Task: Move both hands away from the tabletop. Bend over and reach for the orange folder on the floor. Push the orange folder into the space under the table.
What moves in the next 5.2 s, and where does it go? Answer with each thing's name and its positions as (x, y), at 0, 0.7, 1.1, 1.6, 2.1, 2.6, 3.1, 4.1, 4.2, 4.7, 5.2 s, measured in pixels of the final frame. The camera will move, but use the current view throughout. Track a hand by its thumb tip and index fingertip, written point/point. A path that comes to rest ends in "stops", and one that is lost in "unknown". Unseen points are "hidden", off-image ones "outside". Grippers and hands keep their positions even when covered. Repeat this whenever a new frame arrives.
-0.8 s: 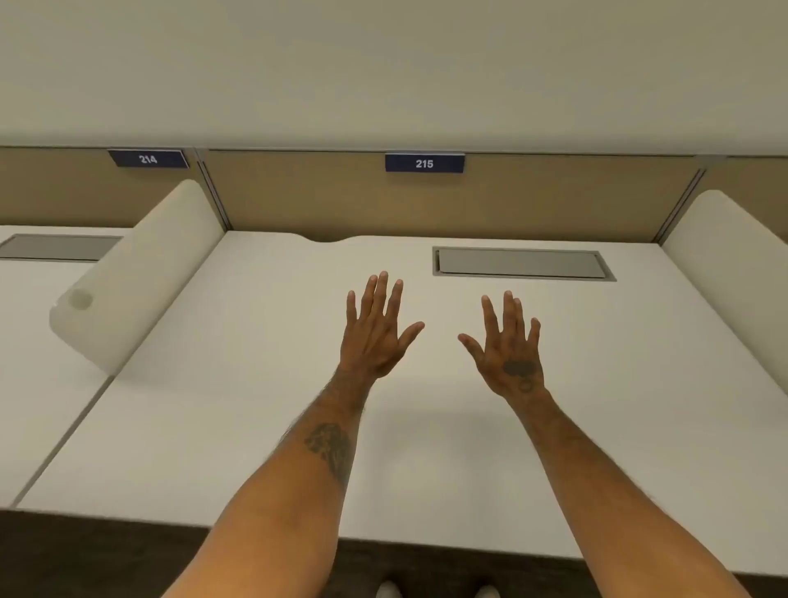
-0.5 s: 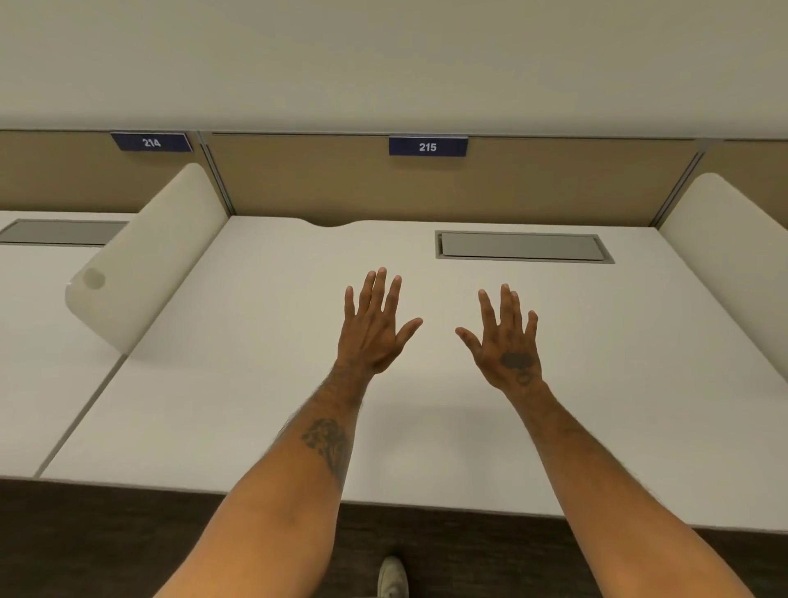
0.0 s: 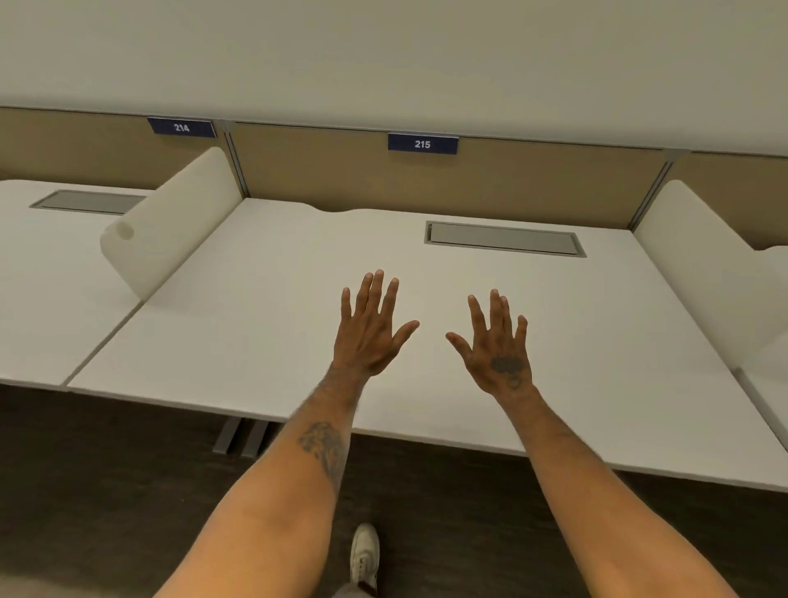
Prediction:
glossy orange box-like folder: hidden outside outside outside outside outside outside outside outside (191, 510) (233, 481)
left hand: (413, 322)/(392, 280) (381, 498)/(341, 435) outside outside outside outside outside outside outside (207, 548)/(198, 528) (240, 506)/(234, 482)
right hand: (452, 335)/(474, 300) (416, 486)/(430, 422) outside/(284, 551) outside outside outside outside outside outside (256, 543)/(271, 537) (284, 508)/(292, 507)

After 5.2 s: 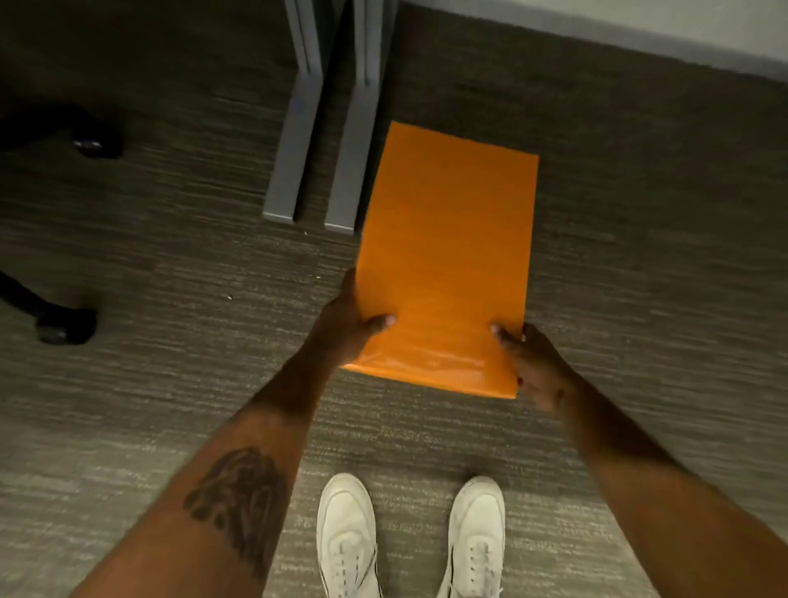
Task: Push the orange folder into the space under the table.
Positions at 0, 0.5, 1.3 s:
glossy orange box-like folder: (447, 256) (439, 227) (436, 161)
left hand: (394, 316)/(358, 265) (395, 284)/(366, 247) (392, 219)/(367, 192)
right hand: (492, 323)/(491, 318) (479, 284)/(487, 276) (470, 232)/(473, 229)

